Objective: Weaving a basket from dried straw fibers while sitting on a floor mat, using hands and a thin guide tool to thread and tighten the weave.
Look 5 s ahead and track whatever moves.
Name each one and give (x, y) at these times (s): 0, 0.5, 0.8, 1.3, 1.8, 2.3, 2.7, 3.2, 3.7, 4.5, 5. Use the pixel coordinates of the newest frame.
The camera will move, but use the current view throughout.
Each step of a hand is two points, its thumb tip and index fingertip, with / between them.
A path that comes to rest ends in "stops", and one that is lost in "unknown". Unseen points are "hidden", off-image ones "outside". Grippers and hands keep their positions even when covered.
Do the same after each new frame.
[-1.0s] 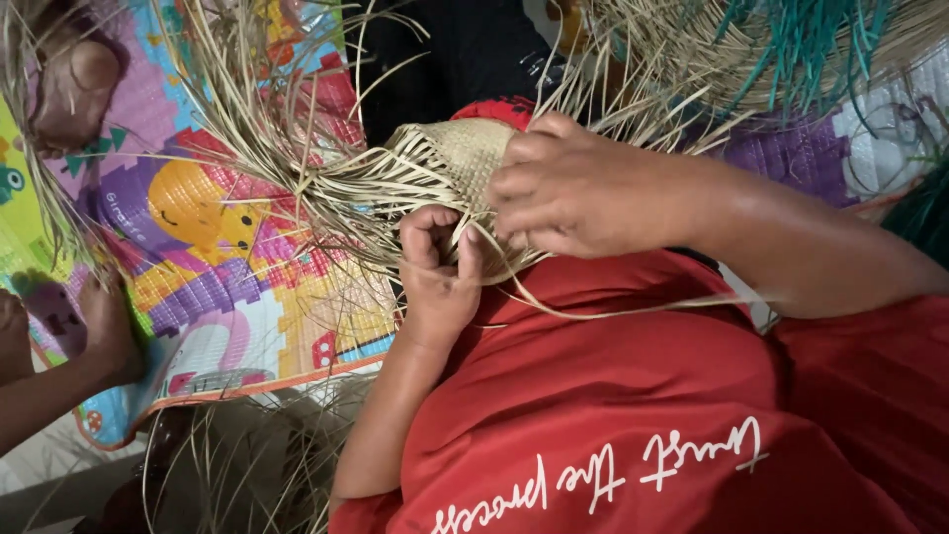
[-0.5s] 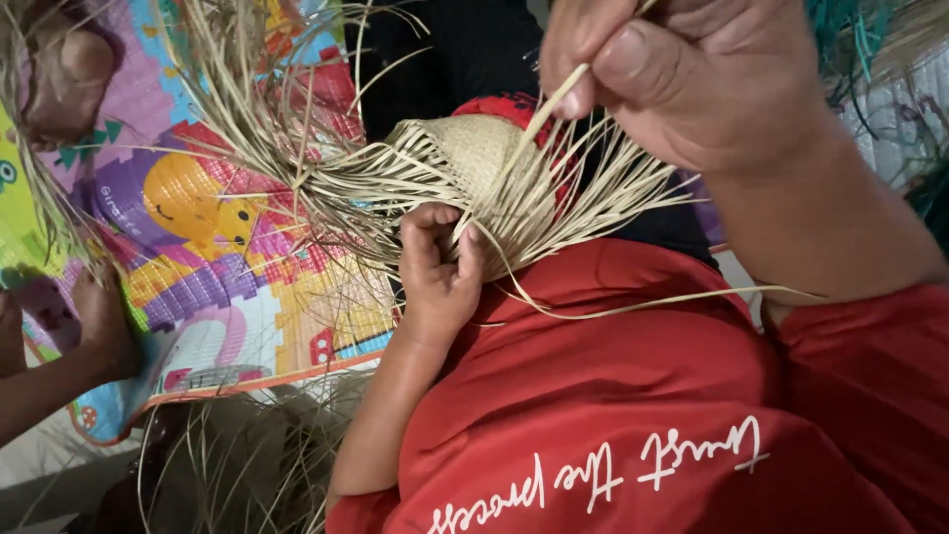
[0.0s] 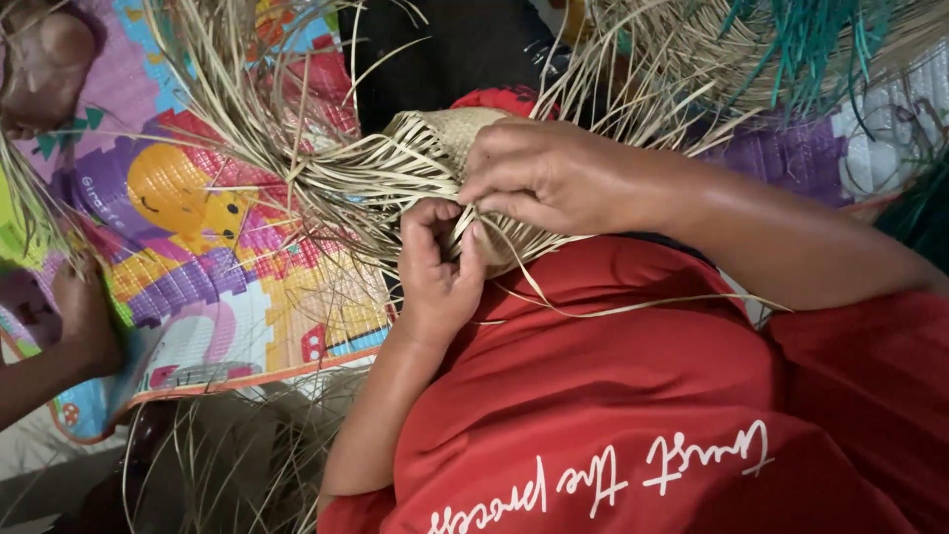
left hand: (475, 223)/(449, 210) (474, 220)/(453, 210) (471, 212)/(452, 208) (468, 218)/(451, 209) (463, 216)/(456, 215) (459, 206)/(452, 208) stops
right hand: (490, 203)/(472, 199) (476, 208)/(474, 204) (464, 194)/(467, 191) (476, 197)/(464, 195) (478, 203)/(470, 205) (490, 207)/(468, 213) (491, 213)/(466, 215) (484, 208)/(468, 210) (492, 214)/(478, 219) (477, 197)/(463, 198) (477, 186)/(482, 182)

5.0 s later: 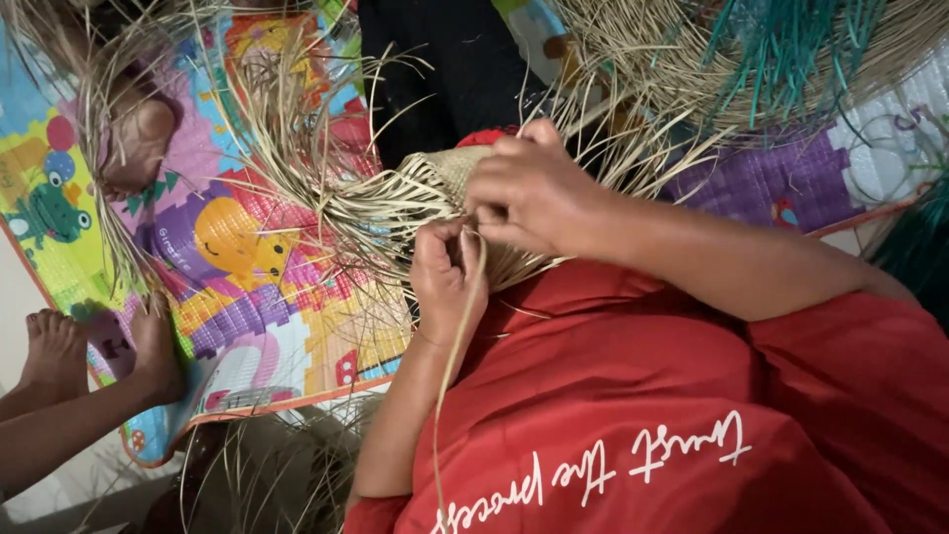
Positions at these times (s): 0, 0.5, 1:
left hand: (464, 232)/(462, 233) (462, 233)/(451, 233) (445, 231)/(439, 233)
right hand: (480, 211)/(484, 208) (663, 48)/(660, 27) (523, 140)/(536, 139)

